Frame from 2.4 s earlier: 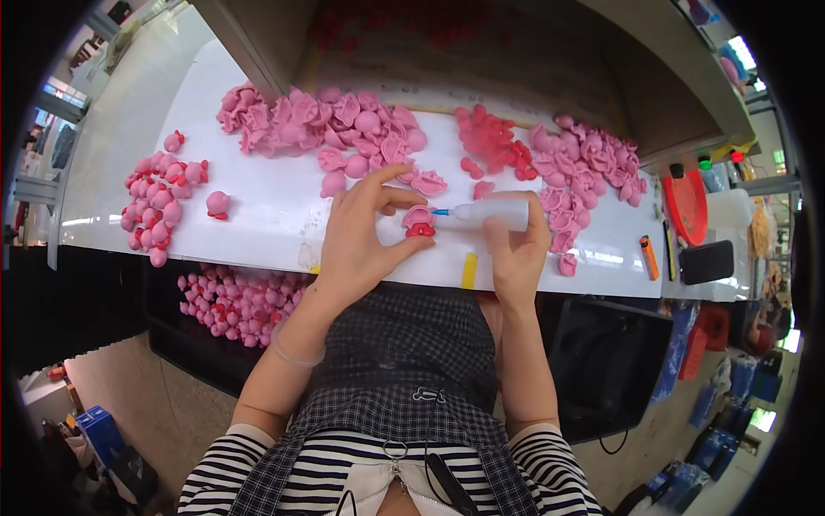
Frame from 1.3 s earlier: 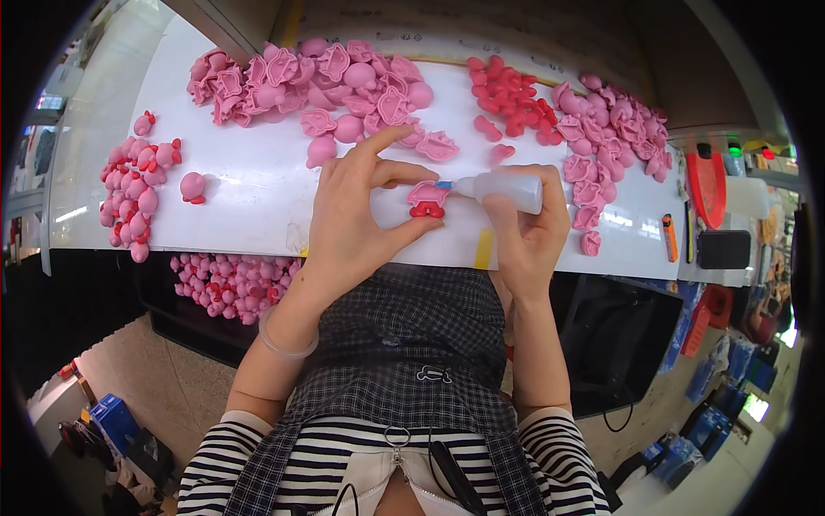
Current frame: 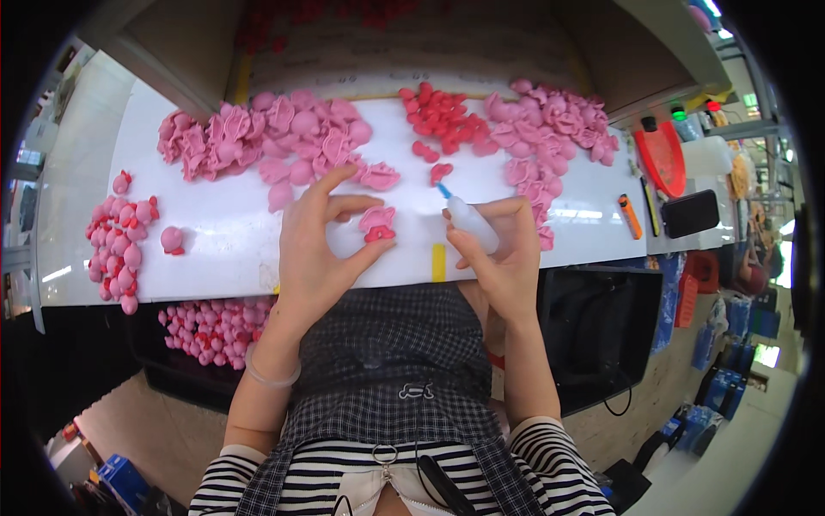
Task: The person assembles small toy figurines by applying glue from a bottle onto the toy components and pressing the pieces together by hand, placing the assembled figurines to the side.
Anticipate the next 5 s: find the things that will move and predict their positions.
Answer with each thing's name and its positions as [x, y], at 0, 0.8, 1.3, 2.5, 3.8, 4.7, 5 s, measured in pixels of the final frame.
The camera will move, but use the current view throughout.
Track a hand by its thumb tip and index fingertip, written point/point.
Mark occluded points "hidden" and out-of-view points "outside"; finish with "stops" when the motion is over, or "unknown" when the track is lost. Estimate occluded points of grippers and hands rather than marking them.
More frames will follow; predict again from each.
translucent glue bottle with blue nozzle: [472, 224] [524, 151] [485, 219] [447, 229] [417, 239] stops
pink toy body with red feet: [378, 223] [375, 229] [379, 225] [379, 229] [367, 233] stops
pink toy half shell: hidden [499, 146] [451, 211] [391, 223] [364, 230] [375, 231] [377, 232]
left hand: [389, 241]/[358, 170] [379, 248]/[360, 191] [387, 243]/[363, 178] [379, 240]/[342, 177] [363, 247]/[358, 216] [366, 252]/[365, 221] [366, 252]/[367, 226]
right hand: [457, 230]/[477, 216] [506, 153]/[522, 133] [458, 223]/[463, 198] [390, 242]/[406, 208] [360, 250]/[386, 210] [365, 254]/[377, 207] [371, 250]/[391, 204]

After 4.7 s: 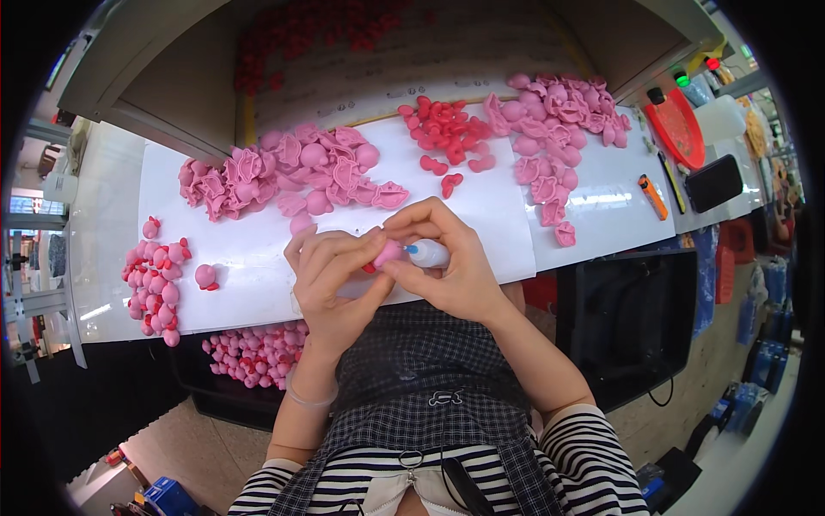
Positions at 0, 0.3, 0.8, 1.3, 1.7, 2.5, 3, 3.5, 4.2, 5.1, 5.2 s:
translucent glue bottle with blue nozzle: [428, 253] [430, 252] [478, 211] [457, 196] [449, 240] [444, 244] [461, 199] [461, 227] [463, 219] [483, 233] [488, 234]
pink toy body with red feet: [383, 257] [387, 256] [249, 265] [212, 279] stops
pink toy half shell: [389, 250] [392, 251] [250, 261] [211, 277] stops
pink toy half shell: [302, 224] [302, 224] [302, 224] [320, 233] [374, 248] [398, 254] [391, 243] [401, 237] stops
red toy feet piece: [451, 184] [451, 184] [446, 191] [438, 180] [405, 230] [406, 247] stops
left hand: [387, 270]/[380, 242] [387, 270]/[383, 246] [263, 267]/[242, 259] [326, 245]/[313, 226] [384, 261]/[367, 237] [413, 269]/[387, 230] [410, 267]/[374, 216] [411, 256]/[370, 203] [411, 255]/[366, 198] stops
right hand: [384, 273]/[390, 227] [389, 268]/[403, 222] [462, 212]/[455, 195] [450, 200]/[447, 177] [407, 247]/[409, 214] [408, 265]/[405, 239] [451, 215]/[450, 200] [443, 238]/[452, 219] [433, 231]/[454, 208] [453, 240]/[472, 223] [460, 240]/[480, 221]

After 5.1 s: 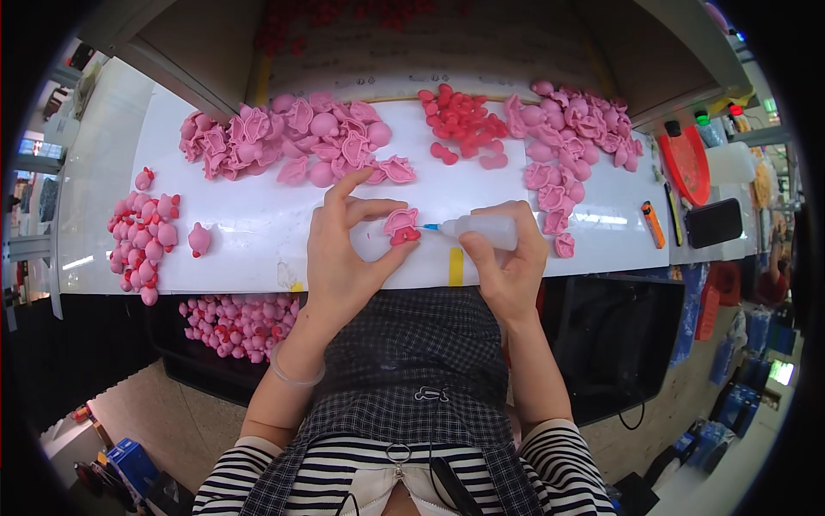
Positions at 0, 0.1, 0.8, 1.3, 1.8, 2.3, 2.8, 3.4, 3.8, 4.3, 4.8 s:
translucent glue bottle with blue nozzle: [485, 231] [490, 232] [525, 132] [498, 236] [479, 236] [444, 236] [475, 231] [456, 240] [449, 241] stops
pink toy half shell: [401, 222] [400, 221] [399, 218] [402, 216] [401, 218] [394, 227] [413, 234] [404, 232] [389, 236] [385, 235] [399, 243]
red toy feet piece: [405, 236] [404, 236] [403, 234] [403, 232] [403, 233] [394, 238] [407, 235] [424, 230] [407, 233] [395, 242] [383, 250]
pink toy half shell: hidden hidden [510, 107] [470, 221] [422, 222] [402, 222] [418, 230] [404, 228] [388, 232] [388, 231] [403, 237]
left hand: [406, 242]/[370, 174] [407, 242]/[370, 175] [405, 240]/[375, 177] [407, 239]/[381, 179] [404, 241]/[382, 183] [403, 244]/[372, 179] [390, 245]/[358, 191] [392, 242]/[389, 210] [393, 249]/[386, 220] [390, 247]/[387, 217] [400, 257]/[395, 230]
right hand: [454, 233]/[475, 219] [460, 234]/[484, 218] [518, 136]/[524, 113] [461, 240]/[482, 216] [431, 237]/[434, 204] [406, 237]/[410, 210] [408, 256]/[423, 223] [398, 247]/[418, 224] [397, 251]/[426, 211] [392, 248]/[414, 201] [397, 249]/[406, 225]

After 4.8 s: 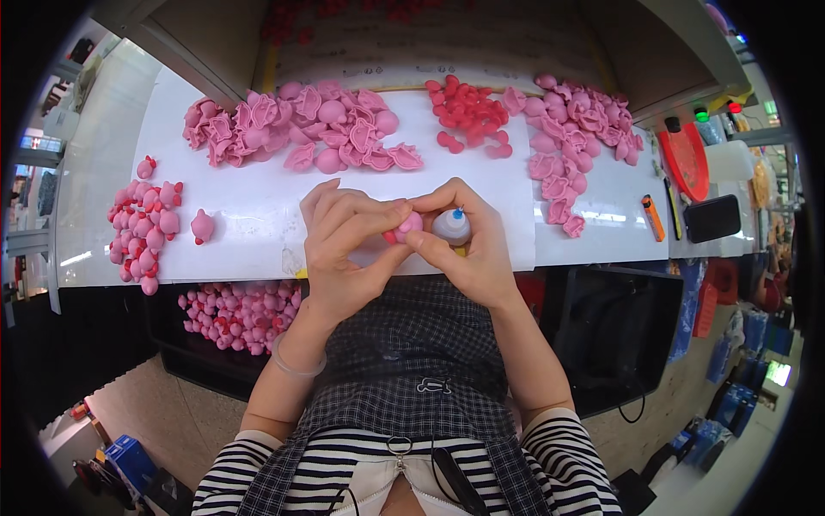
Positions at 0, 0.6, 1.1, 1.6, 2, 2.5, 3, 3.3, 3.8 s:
translucent glue bottle with blue nozzle: [452, 226] [453, 229] [455, 232] [451, 227] [480, 184] [484, 172] [491, 155] [470, 137] hidden
pink toy half shell: [407, 228] [408, 231] [411, 230] [409, 226] [303, 217] [203, 208] stops
red toy feet piece: [391, 236] [390, 240] [391, 239] [392, 238] [293, 226] hidden hidden hidden hidden
pink toy half shell: [411, 223] [410, 227] [413, 228] [411, 222] [306, 212] [201, 205] stops
red toy feet piece: [450, 142] [450, 142] [450, 142] [450, 142] [448, 144] [449, 156] [450, 168] stops
left hand: [407, 243]/[403, 215] [402, 244]/[405, 218] [402, 246]/[408, 221] [408, 240]/[407, 216] [321, 227]/[311, 212] [421, 187]/[425, 161] unknown
right hand: [405, 235]/[414, 211] [406, 238]/[413, 221] [409, 240]/[415, 221] [409, 234]/[417, 183] [452, 180]/[451, 157] [463, 164]/[462, 156] [466, 145]/[466, 144] [443, 135]/[446, 132] [464, 140]/[467, 137]

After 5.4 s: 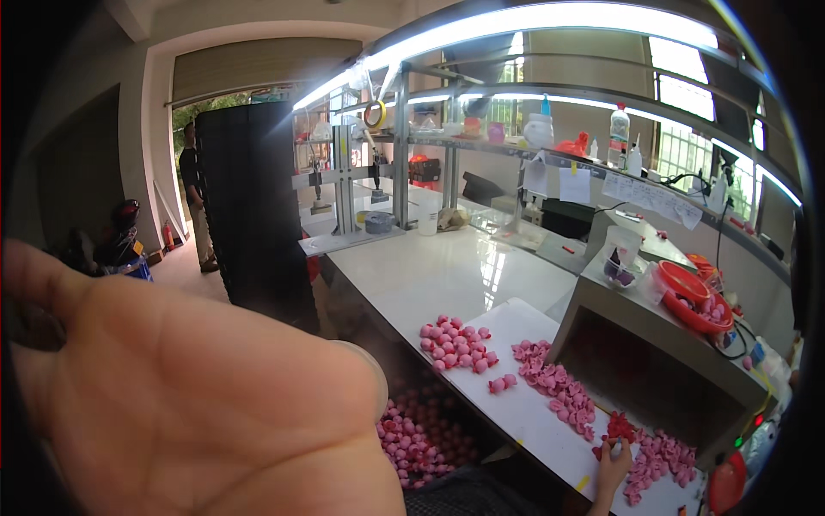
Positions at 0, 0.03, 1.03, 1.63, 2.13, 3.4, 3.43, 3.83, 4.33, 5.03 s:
translucent glue bottle with blue nozzle: [616, 450] [617, 451] [615, 448] [614, 447] [617, 448] [615, 447] [616, 451] [594, 455] [599, 457] [600, 460]
red toy feet piece: [598, 453] [598, 453] [598, 453] [598, 453] [598, 453] [598, 453] [598, 453] [592, 448] [579, 445] hidden
left hand: outside outside [271, 484]/[255, 514] [194, 367]/[146, 348] [523, 402]/[528, 394] [530, 424]/[531, 419] [532, 425]/[534, 417] [546, 416]/[549, 406] [568, 456]/[571, 447] [573, 457]/[572, 450]
right hand: [608, 444]/[609, 445] [608, 445]/[609, 445] [608, 443]/[609, 443] [606, 445]/[607, 445] [607, 443]/[608, 443] [604, 441]/[610, 442] [605, 444]/[611, 445] [586, 455]/[595, 451] [588, 448]/[595, 445] [589, 453]/[589, 446]

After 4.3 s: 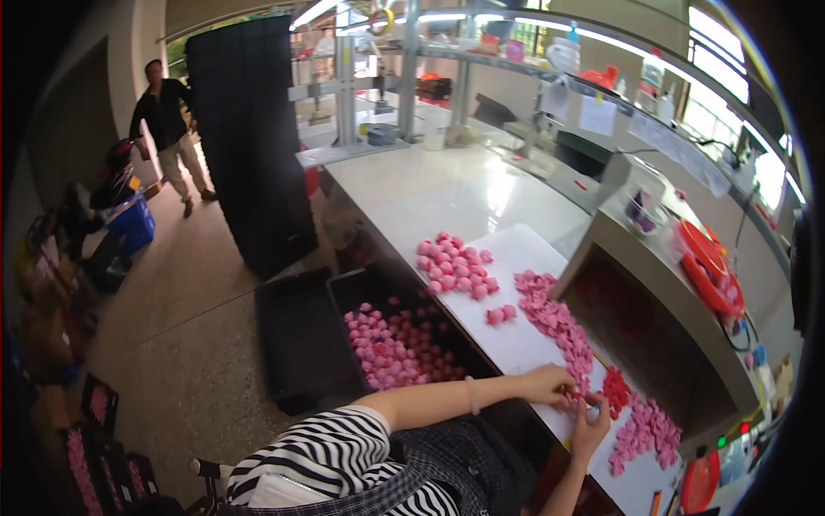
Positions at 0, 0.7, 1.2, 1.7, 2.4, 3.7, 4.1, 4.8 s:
translucent glue bottle with blue nozzle: [593, 413] [594, 416] [591, 419] [583, 417] [569, 413] [592, 417] [580, 419] [597, 421]
left hand: [562, 404]/[566, 394] [568, 407]/[567, 398] [566, 408]/[566, 398] [560, 402]/[559, 401] [555, 396]/[548, 396] [570, 390]/[574, 378] [557, 404]/[558, 398] [561, 407]/[582, 387]
right hand: [584, 400]/[591, 398] [584, 405]/[585, 398] [577, 409]/[584, 400] [561, 413]/[577, 398] [558, 409]/[572, 398] [570, 407]/[587, 401] [560, 412]/[576, 396] [591, 425]/[600, 415]

